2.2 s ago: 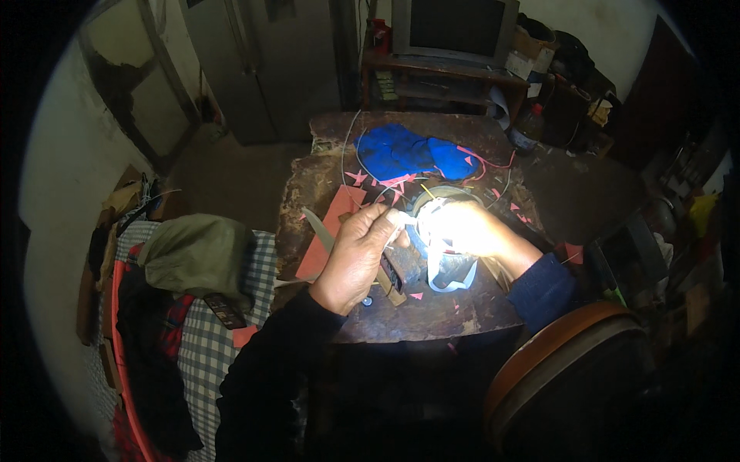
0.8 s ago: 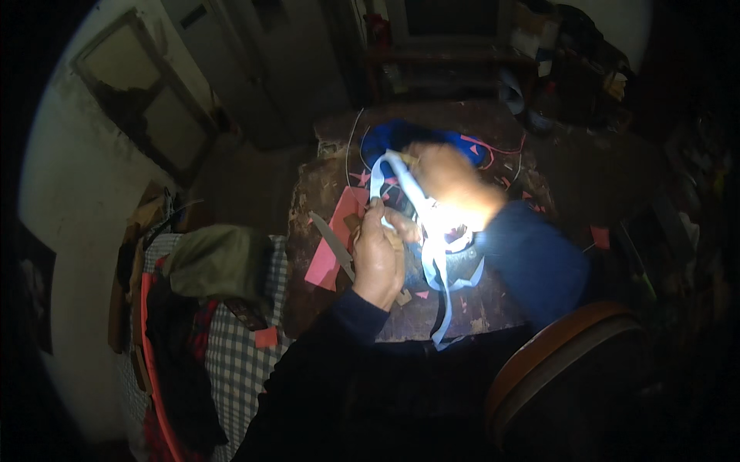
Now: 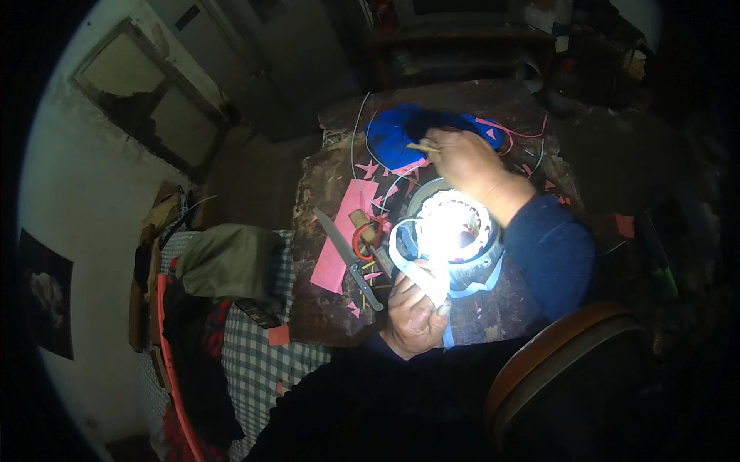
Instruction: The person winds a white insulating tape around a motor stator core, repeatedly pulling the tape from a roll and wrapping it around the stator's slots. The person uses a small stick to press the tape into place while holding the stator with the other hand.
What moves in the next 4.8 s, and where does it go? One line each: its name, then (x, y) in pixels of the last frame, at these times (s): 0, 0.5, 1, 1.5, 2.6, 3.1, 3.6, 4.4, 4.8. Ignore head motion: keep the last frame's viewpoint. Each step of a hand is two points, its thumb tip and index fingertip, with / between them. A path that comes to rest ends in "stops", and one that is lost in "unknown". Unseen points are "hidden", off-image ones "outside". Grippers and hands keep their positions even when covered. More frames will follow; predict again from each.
white insulating tape strip: (401, 248) (399, 202) (476, 289) (482, 287) (501, 277) (481, 314) (472, 306) (439, 327) (491, 366)
small yellow stick: (424, 148) (501, 181) (501, 213) (497, 257) (521, 261) (515, 344) hidden hidden hidden
left hand: (445, 299)/(446, 287) (360, 208)/(380, 238) (509, 358)/(510, 332) (501, 383)/(507, 370) (416, 209)/(418, 199) (413, 213)/(413, 203) (429, 247)/(433, 222) (388, 238)/(397, 221) (381, 231)/(417, 203)
right hand: (425, 149)/(431, 153) (492, 170)/(480, 176) (449, 249)/(445, 271) (478, 290)/(477, 301) (504, 292)/(489, 295) (500, 370)/(492, 364) (509, 423)/(503, 413) outside outside

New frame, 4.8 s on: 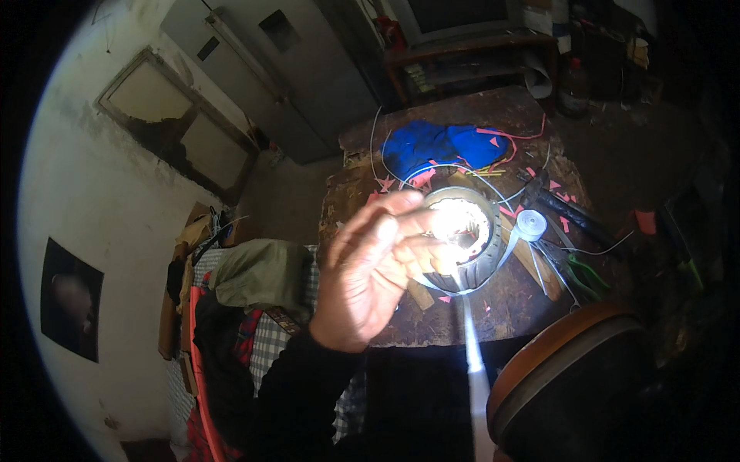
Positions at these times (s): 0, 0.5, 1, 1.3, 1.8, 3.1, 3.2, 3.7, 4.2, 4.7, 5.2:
white insulating tape strip: (472, 341) (438, 337) (262, 277) (275, 271) (296, 277) (318, 282) (313, 278) (313, 274) (311, 274) (312, 275) (324, 266)
small yellow stick: hidden hidden hidden hidden hidden (434, 374) (440, 372) (466, 327) (470, 282) (465, 284) hidden
left hand: (374, 224)/(404, 202) (378, 254)/(410, 249) (188, 227)/(200, 194) (218, 230)/(227, 206) (261, 244)/(270, 234) (445, 301)/(444, 292) (434, 296)/(436, 281) (440, 332)/(450, 321) (425, 283)/(434, 281) (428, 288)/(436, 281) (429, 294)/(434, 286)
right hand: outside outside/(501, 460) (520, 411)/(522, 404) (535, 386)/(535, 379) (539, 337)/(540, 331) (431, 363)/(426, 349) (435, 361)/(430, 347) (455, 336)/(455, 322) (480, 297)/(481, 280) (476, 291)/(473, 275) (467, 240)/(467, 239)

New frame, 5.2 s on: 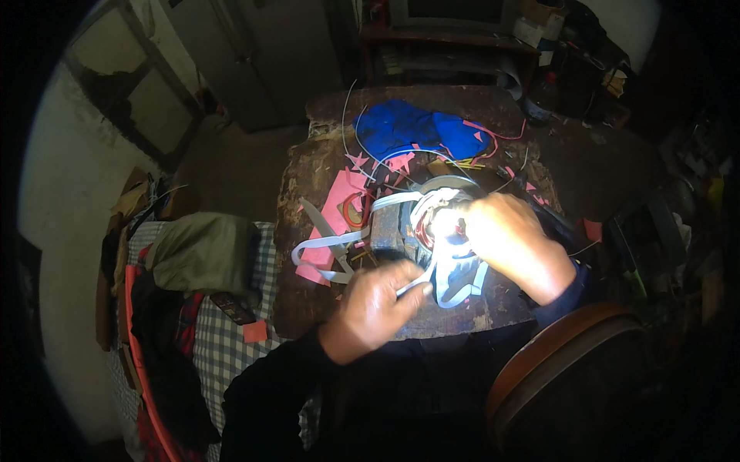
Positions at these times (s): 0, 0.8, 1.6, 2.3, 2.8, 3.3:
white insulating tape strip: (301, 252) (339, 249) stops
left hand: (426, 287)/(428, 279) (448, 328)/(450, 309) (455, 320)/(458, 300) (450, 290)/(450, 275) (449, 281)/(449, 266) (452, 285)/(449, 268)
right hand: (467, 232)/(465, 231) (451, 230)/(457, 224) (445, 221)/(449, 219) (467, 224)/(471, 224) (468, 214)/(475, 219) (459, 222)/(465, 222)

